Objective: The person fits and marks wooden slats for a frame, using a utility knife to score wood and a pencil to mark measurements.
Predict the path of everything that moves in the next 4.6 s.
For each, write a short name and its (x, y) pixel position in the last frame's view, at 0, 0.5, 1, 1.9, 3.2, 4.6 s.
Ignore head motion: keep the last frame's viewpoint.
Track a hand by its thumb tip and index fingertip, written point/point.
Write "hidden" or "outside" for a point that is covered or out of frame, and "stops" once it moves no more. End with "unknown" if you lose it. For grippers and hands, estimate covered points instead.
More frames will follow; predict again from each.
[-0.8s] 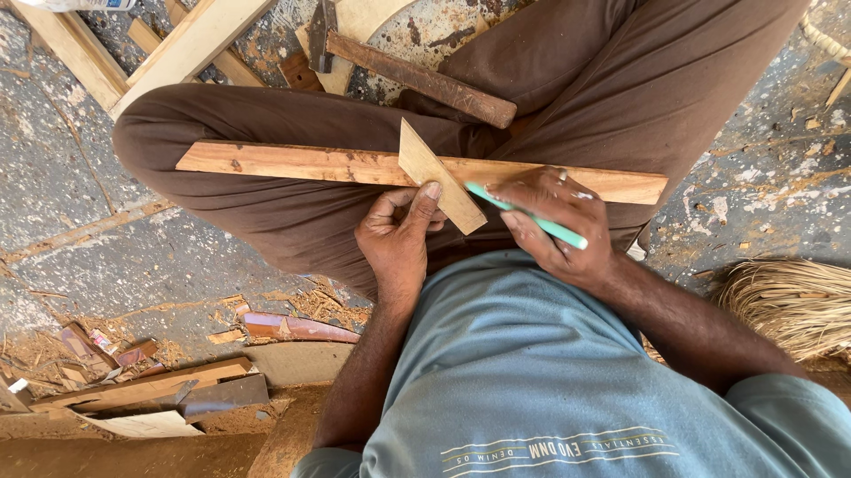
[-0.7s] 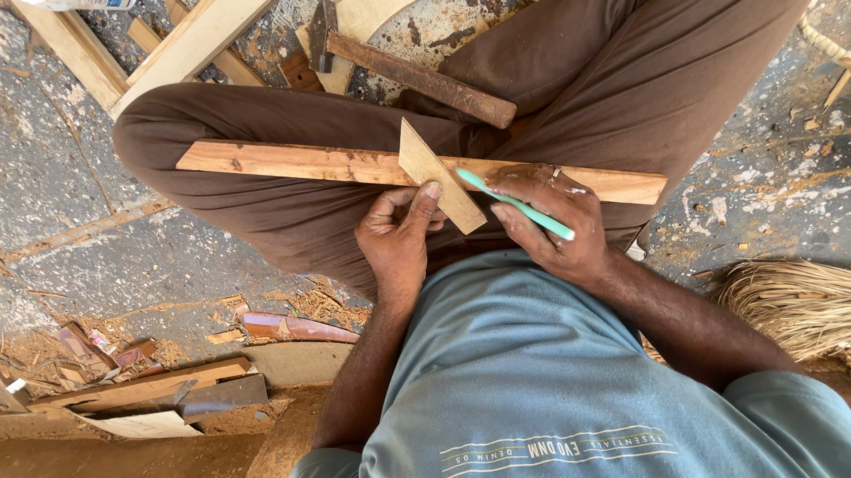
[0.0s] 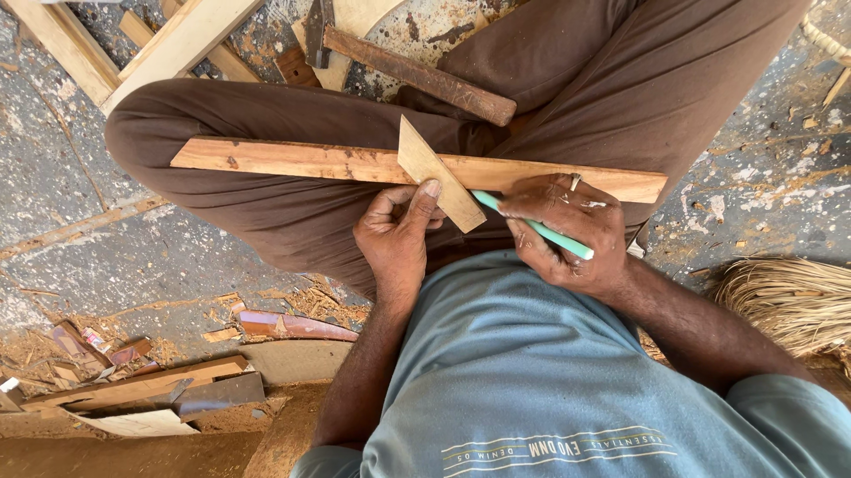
long reddish wooden slat: (418, 169) (417, 166) (412, 169) outside outside outside
short pale angled wood piece: (439, 175) (437, 173) (465, 148) outside outside outside
mint green pencil: (532, 224) (535, 228) (533, 135) outside outside outside
left hand: (430, 187)/(430, 192) (429, 186)/(428, 191) (394, 167)/(397, 150) outside outside outside
right hand: (509, 218)/(506, 202) (515, 228)/(501, 204) (528, 191)/(521, 139) outside outside outside

